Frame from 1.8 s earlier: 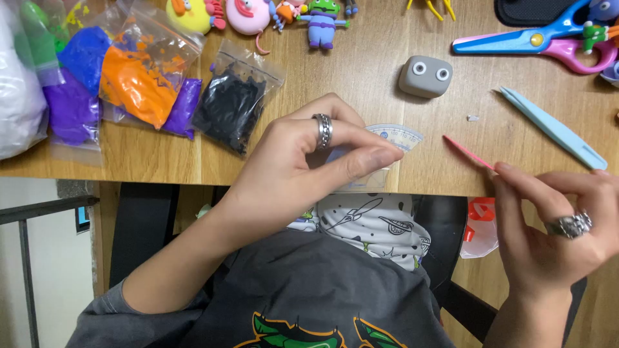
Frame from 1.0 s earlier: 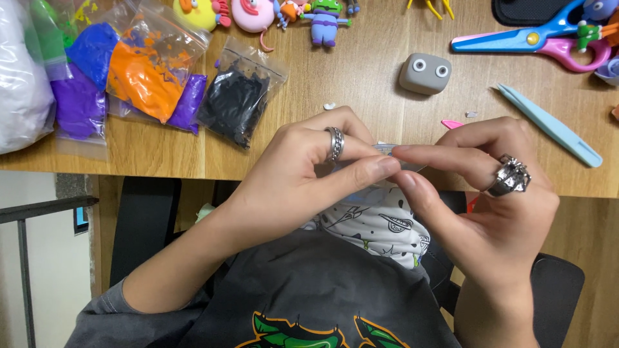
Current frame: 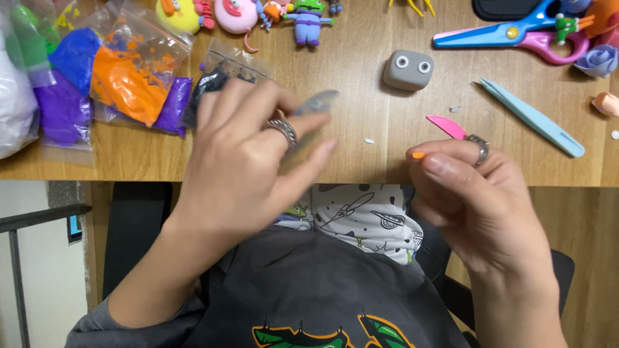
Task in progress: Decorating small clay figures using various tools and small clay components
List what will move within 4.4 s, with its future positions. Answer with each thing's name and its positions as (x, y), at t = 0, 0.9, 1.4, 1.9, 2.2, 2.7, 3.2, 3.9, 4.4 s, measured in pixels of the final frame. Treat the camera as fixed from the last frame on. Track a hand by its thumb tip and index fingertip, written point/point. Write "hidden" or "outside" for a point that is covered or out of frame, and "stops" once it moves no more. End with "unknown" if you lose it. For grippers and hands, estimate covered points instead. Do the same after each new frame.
clear plastic protractor piece: (309, 118) (307, 85) stops
tiny orange clay piece: (418, 155) (385, 141) (385, 142) (386, 144) (381, 146) (370, 137) (371, 135) (374, 135) (374, 128)
left hand: (334, 144)/(322, 119) (379, 149)/(381, 130) (380, 139)/(380, 133) (380, 150)/(382, 139) (374, 149)/(378, 139) (346, 147)/(350, 145) (350, 141)/(335, 145) (345, 145)/(345, 140) (338, 151)/(356, 137)
right hand: (431, 164)/(414, 161) (415, 182)/(384, 142) (410, 178)/(389, 139) (389, 143)/(394, 145) (382, 146)/(388, 143) (380, 134)/(381, 145) (377, 131)/(384, 140) (380, 132)/(388, 138) (396, 125)/(383, 119)

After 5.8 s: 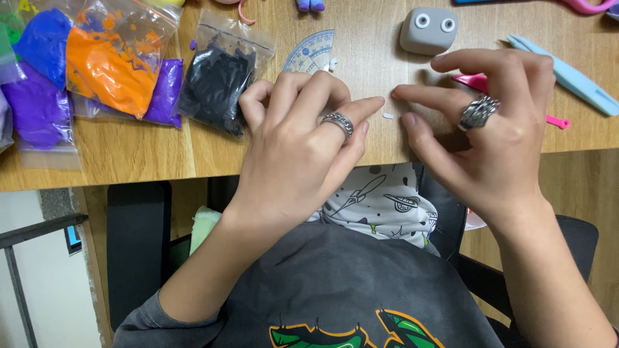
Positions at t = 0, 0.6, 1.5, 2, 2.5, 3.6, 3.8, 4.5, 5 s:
tiny orange clay piece: (394, 95) (397, 100) (390, 106) (391, 108) hidden hidden hidden (390, 110) (390, 110)
right hand: (409, 101)/(402, 92) (416, 105)/(405, 96) (405, 121)/(398, 102) (411, 115)/(400, 104) (404, 117)/(391, 103) (408, 114)/(392, 105) (406, 112)/(392, 105) (400, 136)/(400, 102) (432, 132)/(427, 107)

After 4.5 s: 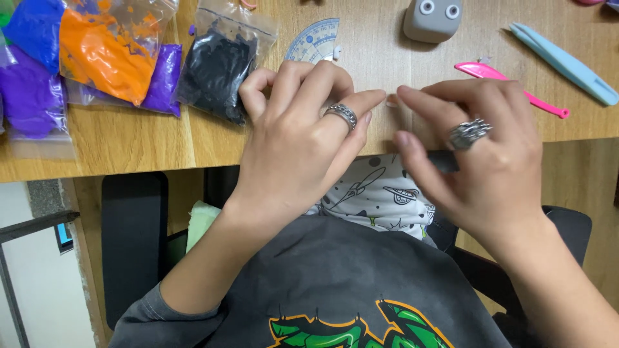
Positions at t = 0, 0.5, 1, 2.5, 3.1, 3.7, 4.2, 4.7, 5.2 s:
pink plastic clay knife: (505, 80) (505, 80) (505, 80) (505, 80) (505, 80) (505, 80) (505, 80) (525, 135) (456, 103)
left hand: (361, 112)/(380, 96) (367, 113)/(389, 92) (368, 113)/(389, 87) (368, 120)/(381, 83) (366, 122)/(380, 93) (401, 165)/(399, 97) (409, 179)/(406, 98) (373, 167)/(373, 101) (374, 124)/(378, 109)
right hand: (403, 124)/(404, 89) (435, 121)/(430, 95) (397, 145)/(402, 94) (375, 163)/(393, 94) (382, 164)/(403, 87) (584, 117)/(596, 82) (536, 123)/(564, 87) (534, 135)/(547, 135) (468, 119)/(471, 78)

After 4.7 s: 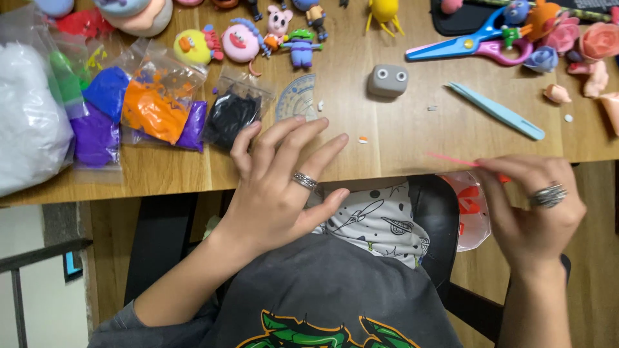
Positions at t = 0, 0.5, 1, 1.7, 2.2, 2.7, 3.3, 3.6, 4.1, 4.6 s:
pink plastic clay knife: (471, 164) (411, 139) (369, 176) (471, 170) (472, 127) (467, 121) stops
clear plastic protractor piece: (296, 101) (296, 101) (296, 101) (296, 101) (294, 103) (307, 167) (368, 142) (372, 137) stops
left hand: (347, 188)/(343, 140) (346, 156)/(348, 145) (361, 162)/(377, 131) (371, 192)/(365, 129) (336, 186)/(327, 128) (294, 225)/(321, 208) (352, 169)/(363, 145) (358, 150)/(355, 122) (359, 144)/(355, 116) (359, 142)/(356, 117)
right hand: (477, 164)/(484, 164) (419, 152)/(418, 122) (359, 198)/(386, 170) (464, 178)/(488, 165) (488, 127)/(480, 120) (436, 176)/(444, 152) (385, 163)/(388, 121) (386, 154)/(389, 111) (383, 144)/(389, 120) (381, 143)/(388, 120)

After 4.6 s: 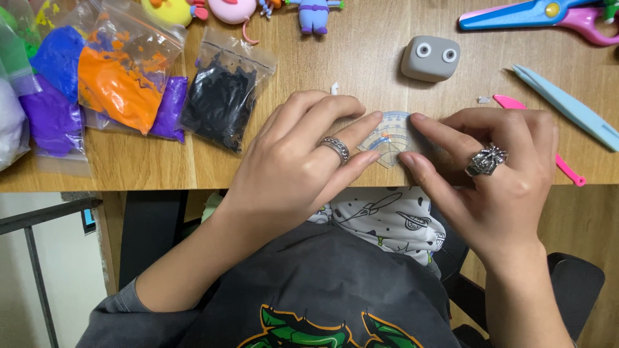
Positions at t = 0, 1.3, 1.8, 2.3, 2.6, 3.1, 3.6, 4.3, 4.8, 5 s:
pink plastic clay knife: (542, 140) (542, 140) (542, 140) (543, 137) (554, 142) (549, 158) (562, 187) (464, 143) (484, 129) (468, 133)
clear plastic protractor piece: (393, 138) (394, 147) (331, 115) (327, 86) (327, 86) (327, 86) (322, 91) (327, 79) (367, 157) (380, 166)
bag of black clay: (224, 95) (224, 95) (215, 110) (226, 123) stops
left hand: (378, 149)/(377, 114) (377, 163)/(379, 121) (320, 136)/(320, 139) (373, 180)/(389, 142) (380, 198)/(380, 138) (385, 203)/(391, 133) (338, 148)/(335, 119) (318, 109)/(329, 89) (328, 166)/(350, 159) (360, 165)/(371, 156)
right hand: (406, 144)/(419, 116) (402, 157)/(436, 119) (514, 164)/(526, 153) (530, 167)/(539, 148) (533, 168)/(545, 150) (535, 161)/(546, 153) (542, 188)/(562, 164) (479, 139)/(460, 108) (496, 131)/(479, 124) (472, 132)/(463, 114)

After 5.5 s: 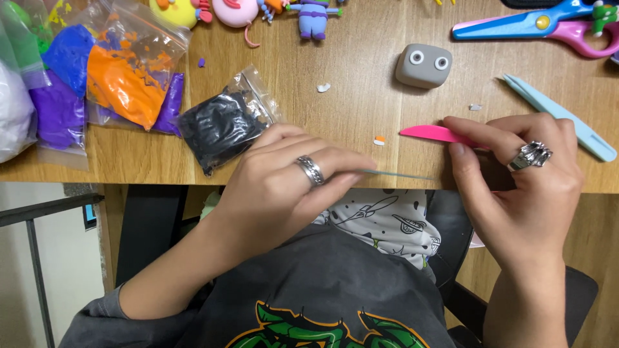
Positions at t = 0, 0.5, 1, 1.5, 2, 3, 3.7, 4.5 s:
pink plastic clay knife: (455, 137) (431, 135) (425, 131) (421, 132) (419, 135) (413, 140) stops
clear plastic protractor piece: (385, 174) (396, 172) (401, 149) (409, 141) stops
left hand: (361, 171)/(371, 168) (370, 166)/(381, 161) (368, 148)/(377, 149) (370, 151)/(374, 143) (371, 151)/(375, 143) (370, 148)/(376, 146) (364, 150)/(382, 150) (369, 150)/(375, 147)
right hand: (458, 135)/(453, 121) (439, 130)/(436, 122) (430, 128)/(426, 123) (425, 136)/(423, 129) (419, 140)/(421, 130) (416, 142)/(414, 135) stops

